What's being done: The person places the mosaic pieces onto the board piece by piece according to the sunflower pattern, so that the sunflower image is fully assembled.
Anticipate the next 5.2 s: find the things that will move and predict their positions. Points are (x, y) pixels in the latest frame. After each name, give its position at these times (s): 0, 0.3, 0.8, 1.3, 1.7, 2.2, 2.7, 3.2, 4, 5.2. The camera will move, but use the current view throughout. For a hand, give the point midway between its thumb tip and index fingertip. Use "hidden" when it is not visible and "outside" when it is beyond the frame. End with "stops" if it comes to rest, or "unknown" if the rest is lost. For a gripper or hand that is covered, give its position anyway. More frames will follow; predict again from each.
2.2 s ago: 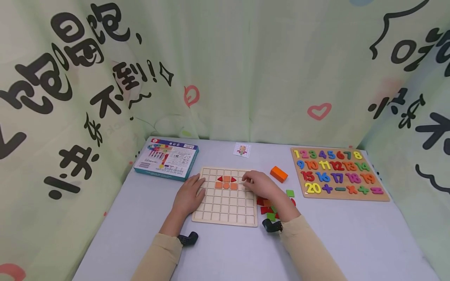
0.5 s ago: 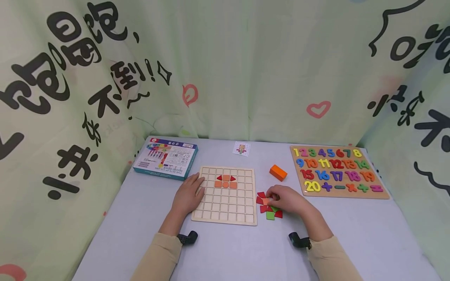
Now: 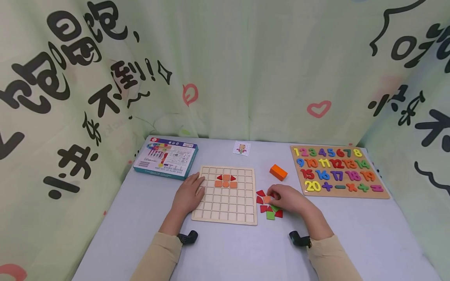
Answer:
red quarter-circle mosaic piece: hidden hidden (277, 201) (277, 201) (277, 199) (279, 193) (247, 187) (224, 188) (218, 190) (218, 190)
right hand: (272, 199) (272, 199) (277, 192) (283, 200) (283, 198) (281, 195) (255, 188) (234, 188) (227, 190) (253, 188)

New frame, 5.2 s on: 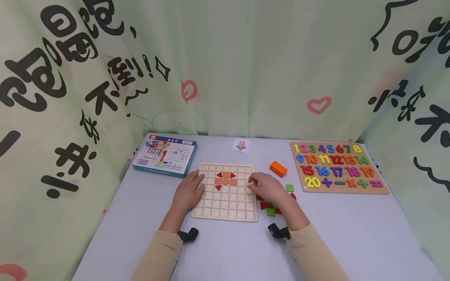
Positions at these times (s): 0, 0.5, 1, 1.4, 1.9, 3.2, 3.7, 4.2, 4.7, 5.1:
orange square mosaic piece: (266, 196) (266, 196) (266, 195) (266, 194) (256, 188) (226, 188) stops
right hand: (253, 185) (271, 193) (272, 195) (273, 195) (262, 190) (233, 188) (234, 187) (254, 184) (272, 189) (275, 201)

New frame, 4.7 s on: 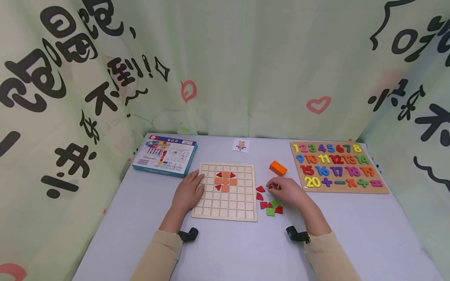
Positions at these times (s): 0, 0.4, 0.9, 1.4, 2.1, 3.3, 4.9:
red quarter-circle mosaic piece: (269, 205) (269, 205) (269, 201) (269, 200) (268, 197) (236, 188) (232, 188)
right hand: (272, 189) (275, 201) (274, 201) (274, 200) (272, 197) (241, 188) (241, 185)

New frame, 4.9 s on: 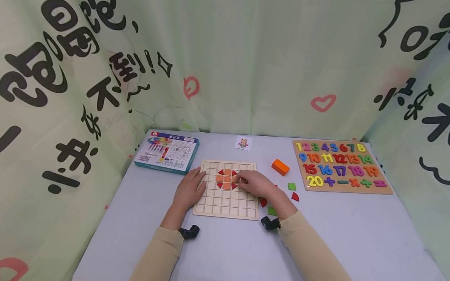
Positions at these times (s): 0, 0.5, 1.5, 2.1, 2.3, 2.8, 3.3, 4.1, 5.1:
green square mosaic piece: (292, 187) (292, 186) (292, 186) (287, 188) (287, 188) (286, 186) (274, 182) (236, 188) (227, 193)
right hand: (243, 183) (267, 180) (299, 186) (296, 185) (294, 187) (292, 187) (279, 184) (243, 189) (234, 193)

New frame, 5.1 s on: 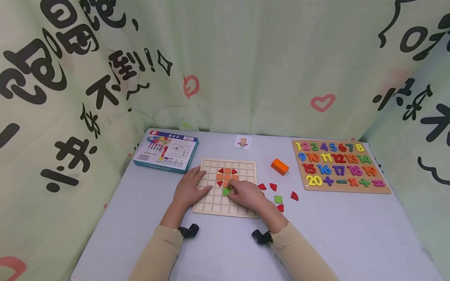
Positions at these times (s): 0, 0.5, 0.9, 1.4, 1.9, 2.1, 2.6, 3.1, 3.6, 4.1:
green square mosaic piece: (278, 199) (278, 199) (278, 199) (278, 199) (278, 199) (279, 198) (278, 197) (273, 195) (249, 193) (229, 197)
right hand: (233, 192) (236, 191) (253, 188) (278, 191) (284, 196) (285, 197) (284, 197) (280, 194) (257, 193) (238, 197)

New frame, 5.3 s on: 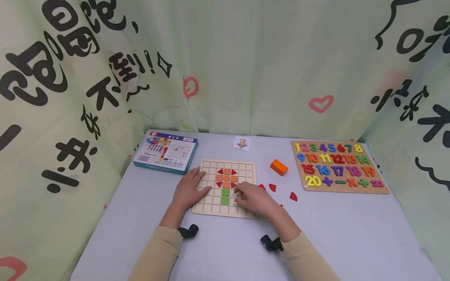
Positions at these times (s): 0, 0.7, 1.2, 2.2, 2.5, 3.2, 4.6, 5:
green square mosaic piece: (271, 210) (271, 210) (271, 210) (271, 209) (269, 205) (235, 206) (224, 208) (224, 208)
right hand: (241, 196) (275, 202) (278, 204) (278, 208) (276, 206) (243, 205) (233, 207) (240, 203)

